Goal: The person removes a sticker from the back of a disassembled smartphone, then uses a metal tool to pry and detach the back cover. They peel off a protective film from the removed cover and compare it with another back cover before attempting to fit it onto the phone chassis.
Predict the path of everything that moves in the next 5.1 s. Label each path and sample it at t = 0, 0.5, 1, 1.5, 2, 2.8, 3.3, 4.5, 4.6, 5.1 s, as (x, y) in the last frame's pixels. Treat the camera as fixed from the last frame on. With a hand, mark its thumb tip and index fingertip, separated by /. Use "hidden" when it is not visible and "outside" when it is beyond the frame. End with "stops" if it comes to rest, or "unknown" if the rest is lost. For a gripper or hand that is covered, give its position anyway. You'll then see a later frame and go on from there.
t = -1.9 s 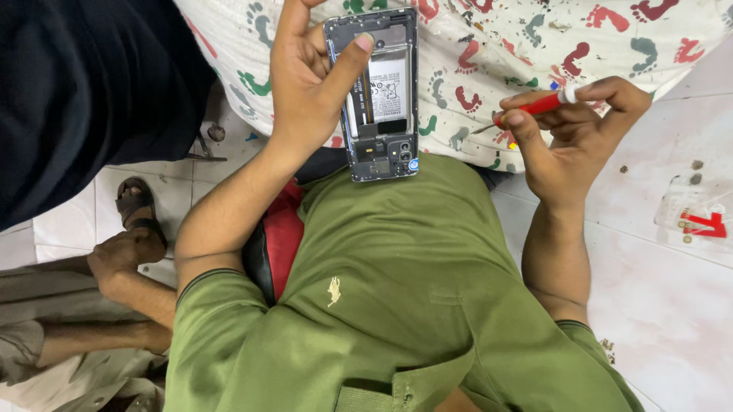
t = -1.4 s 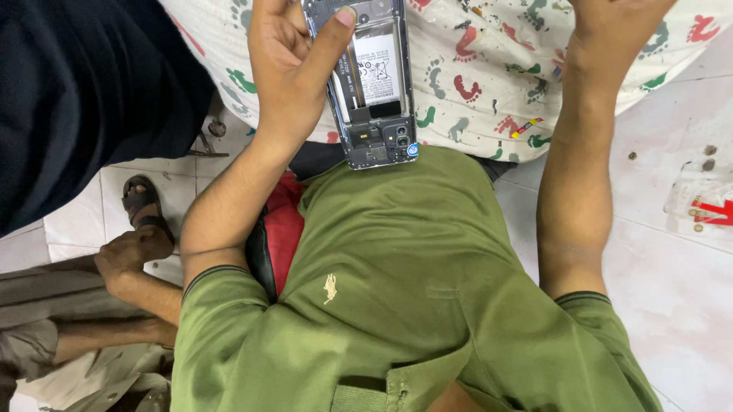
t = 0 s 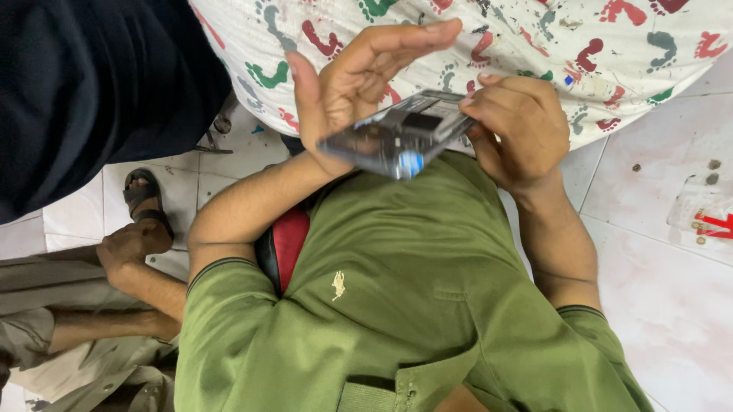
smartphone without back cover: (401, 133) (389, 98) (414, 84) (411, 96) (396, 108) (389, 107) (407, 112) (418, 166) (417, 163) (413, 157)
left hand: (279, 52)/(431, 44) (282, 21)/(421, 26) (323, 14)/(465, 29) (342, 21)/(453, 42) (330, 33)/(444, 66) (319, 42)/(424, 44) (328, 50)/(453, 60) (336, 112)/(448, 129) (334, 104)/(452, 124) (328, 92)/(464, 117)
right hand: (466, 106)/(472, 101) (438, 150)/(452, 92) (448, 137)/(489, 88) (395, 196)/(410, 149) (431, 215)/(428, 148) (381, 208)/(395, 185) (396, 198)/(400, 195) (396, 217)/(392, 229) stops

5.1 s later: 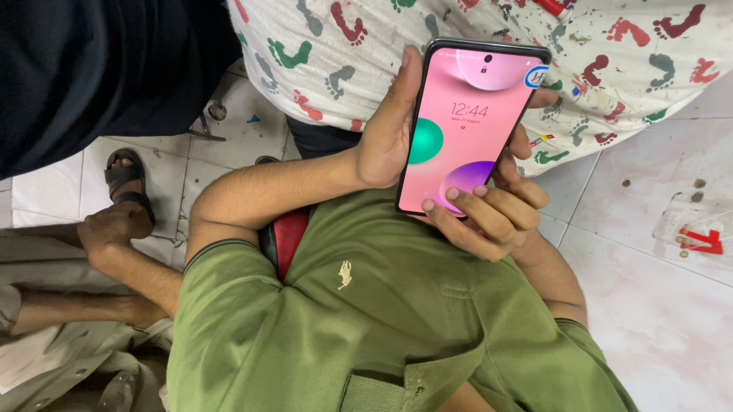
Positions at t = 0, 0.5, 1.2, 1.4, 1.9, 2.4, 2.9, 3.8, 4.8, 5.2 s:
smartphone without back cover: (464, 129) (456, 125) (473, 130) (472, 134) (471, 143) (466, 126) (552, 91) (501, 77) (562, 46) (557, 42)
left hand: (398, 50)/(521, 90) (396, 41)/(519, 94) (402, 81)/(524, 113) (400, 93)/(524, 122) (398, 104)/(515, 132) (421, 61)/(513, 59) (550, 91)/(560, 6) (488, 82)/(487, 26) (512, 81)/(539, 29) (513, 84)/(536, 29)
right hand: (428, 197)/(428, 208) (414, 211)/(428, 211) (425, 186)/(424, 193) (428, 182)/(421, 196) (432, 183)/(421, 201) (437, 212)/(456, 215) (551, 178)/(641, 152) (514, 121)/(558, 93) (530, 74)/(563, 71) (527, 69)/(560, 65)

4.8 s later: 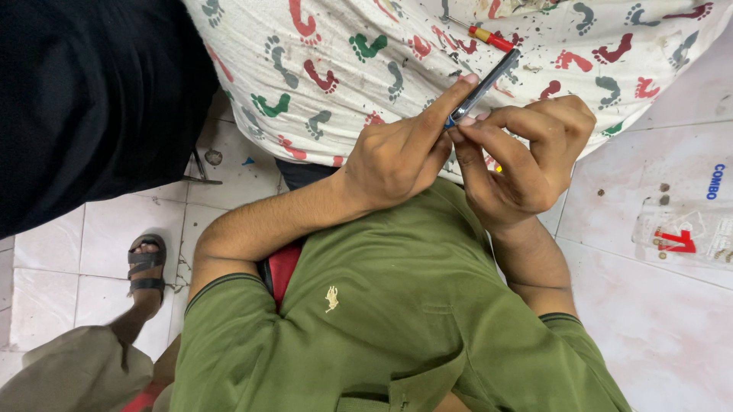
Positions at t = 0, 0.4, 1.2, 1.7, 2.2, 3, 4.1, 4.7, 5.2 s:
smartphone without back cover: (472, 103) (469, 99) (447, 110) (437, 115) (442, 120) (439, 157) (432, 162) (439, 158) (438, 146)
left hand: (442, 130)/(450, 91) (443, 132)/(450, 90) (434, 143)/(437, 81) (430, 149)/(430, 81) (434, 157)/(434, 84) (441, 153)/(448, 76) (442, 160)/(432, 98) (447, 164)/(441, 96) (437, 140)/(437, 84)
right hand: (451, 126)/(470, 127) (450, 121)/(470, 120) (434, 116)/(458, 114) (433, 125)/(442, 123) (448, 122)/(461, 123) (457, 112)/(462, 102) (442, 115)/(446, 113) (461, 103)/(459, 101) (480, 88)/(482, 79)

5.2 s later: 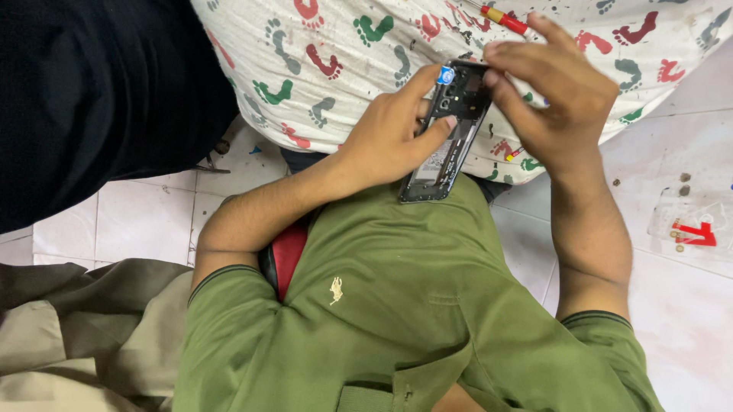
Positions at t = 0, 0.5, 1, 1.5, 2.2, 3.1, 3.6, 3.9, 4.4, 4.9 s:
smartphone without back cover: (448, 132) (447, 121) (434, 117) (435, 163) (444, 168) (449, 169) (446, 175) stops
thin metal pry tool: hidden hidden hidden (586, 318) (539, 178) (573, 128) (566, 109) (564, 100) (557, 91) (552, 98)
left hand: (446, 125)/(448, 65) (443, 108)/(449, 59) (429, 106)/(434, 54) (429, 152)/(451, 98) (440, 163)/(464, 116) (446, 168)/(466, 110) (441, 173)/(463, 116) (443, 175)/(465, 118) (446, 175)/(470, 121) (449, 175)/(472, 124)

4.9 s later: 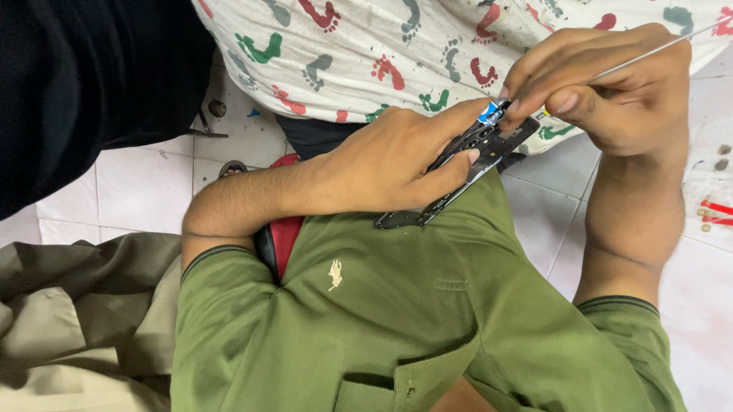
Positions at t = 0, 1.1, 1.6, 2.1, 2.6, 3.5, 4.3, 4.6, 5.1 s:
smartphone without back cover: (464, 162) (460, 148) (466, 147) (467, 148) (459, 147) (460, 150) (461, 154) (458, 155) (454, 159)
thin metal pry tool: (616, 69) (620, 133) (628, 121) (626, 128) (608, 134) (601, 143) (604, 129) (589, 157) (582, 163)
left hand: (466, 160)/(499, 97) (462, 148)/(495, 82) (469, 148)/(505, 83) (472, 140)/(502, 90) (462, 103)/(468, 60) (465, 105)/(487, 73) (462, 123)/(490, 80) (459, 125)/(487, 82) (459, 129)/(490, 85)
right hand: (555, 96)/(533, 97) (565, 128)/(536, 105) (580, 108)/(552, 91) (597, 129)/(565, 100) (567, 126)/(547, 103) (568, 133)/(555, 110) (555, 123)/(532, 120) (538, 141)/(526, 123) (539, 156)/(526, 133)

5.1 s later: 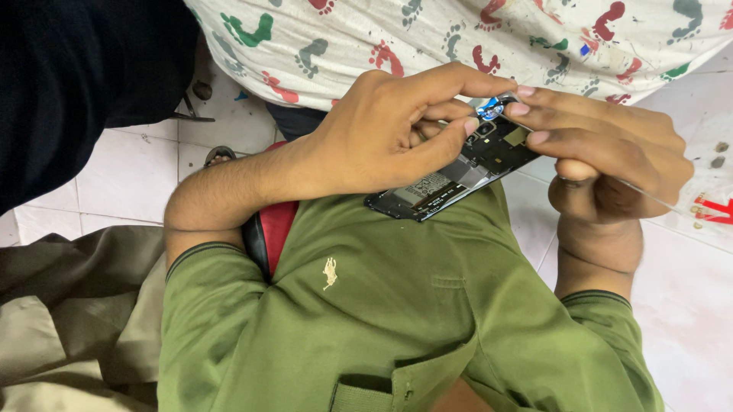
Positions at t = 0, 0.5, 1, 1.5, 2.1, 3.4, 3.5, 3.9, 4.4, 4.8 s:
thin metal pry tool: (601, 171) (600, 179) (601, 174) (601, 175) (599, 169) (575, 183) (577, 178) (577, 152) (590, 154) (593, 154)
left hand: (465, 127)/(500, 80) (463, 130)/(497, 82) (462, 126)/(497, 79) (464, 125)/(498, 77) (461, 124)/(496, 75) (457, 121)/(488, 73) (454, 123)/(490, 72) (464, 136)/(498, 86) (466, 87)/(486, 70) (460, 90)/(481, 77)
right hand: (557, 163)/(539, 135) (553, 164)/(538, 137) (552, 162)/(538, 137) (552, 165)/(541, 137) (546, 156)/(533, 132) (518, 167)/(523, 139) (525, 157)/(531, 129) (536, 127)/(542, 111) (559, 139)/(553, 113) (565, 139)/(556, 112)

